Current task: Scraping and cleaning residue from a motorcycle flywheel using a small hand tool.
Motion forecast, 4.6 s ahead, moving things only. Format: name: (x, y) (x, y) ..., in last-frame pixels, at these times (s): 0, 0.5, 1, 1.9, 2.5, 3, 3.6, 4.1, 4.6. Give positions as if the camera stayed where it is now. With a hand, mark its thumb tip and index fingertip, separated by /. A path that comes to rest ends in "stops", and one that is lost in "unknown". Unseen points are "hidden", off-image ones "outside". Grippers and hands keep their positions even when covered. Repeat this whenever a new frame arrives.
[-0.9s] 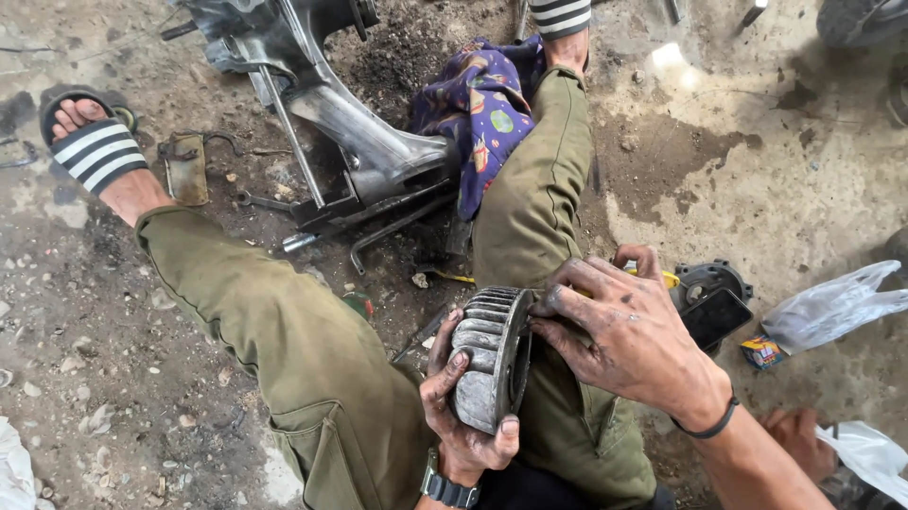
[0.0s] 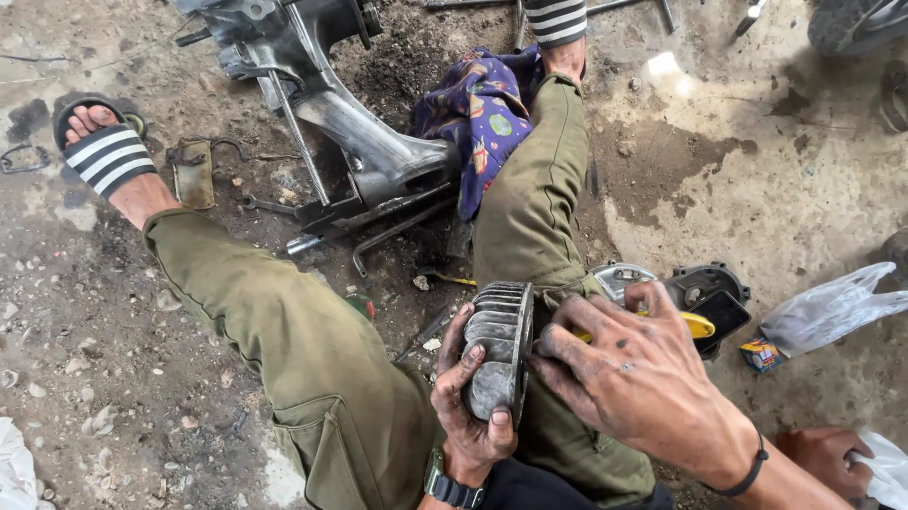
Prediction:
round finned metal engine part: (498, 354) (494, 355) (494, 348) (490, 320) (467, 321) (464, 325) (452, 331) stops
yellow utility knife: (631, 326) (636, 329) (646, 348) (623, 323) (566, 328) (557, 357) (527, 350) (533, 312) (533, 326)
left hand: (499, 410)/(481, 352) (495, 397)/(476, 345) (497, 374)/(479, 326) (459, 313)/(456, 276) (406, 322)/(417, 280) (404, 332)/(411, 288) (386, 321)/(424, 300) stops
right hand: (534, 358)/(551, 350) (532, 357)/(546, 349) (551, 361)/(548, 354) (583, 346)/(558, 339) (541, 327)/(555, 320) (527, 352)/(535, 343) (509, 365)/(508, 343) (501, 350)/(496, 338) (492, 356)/(503, 346)

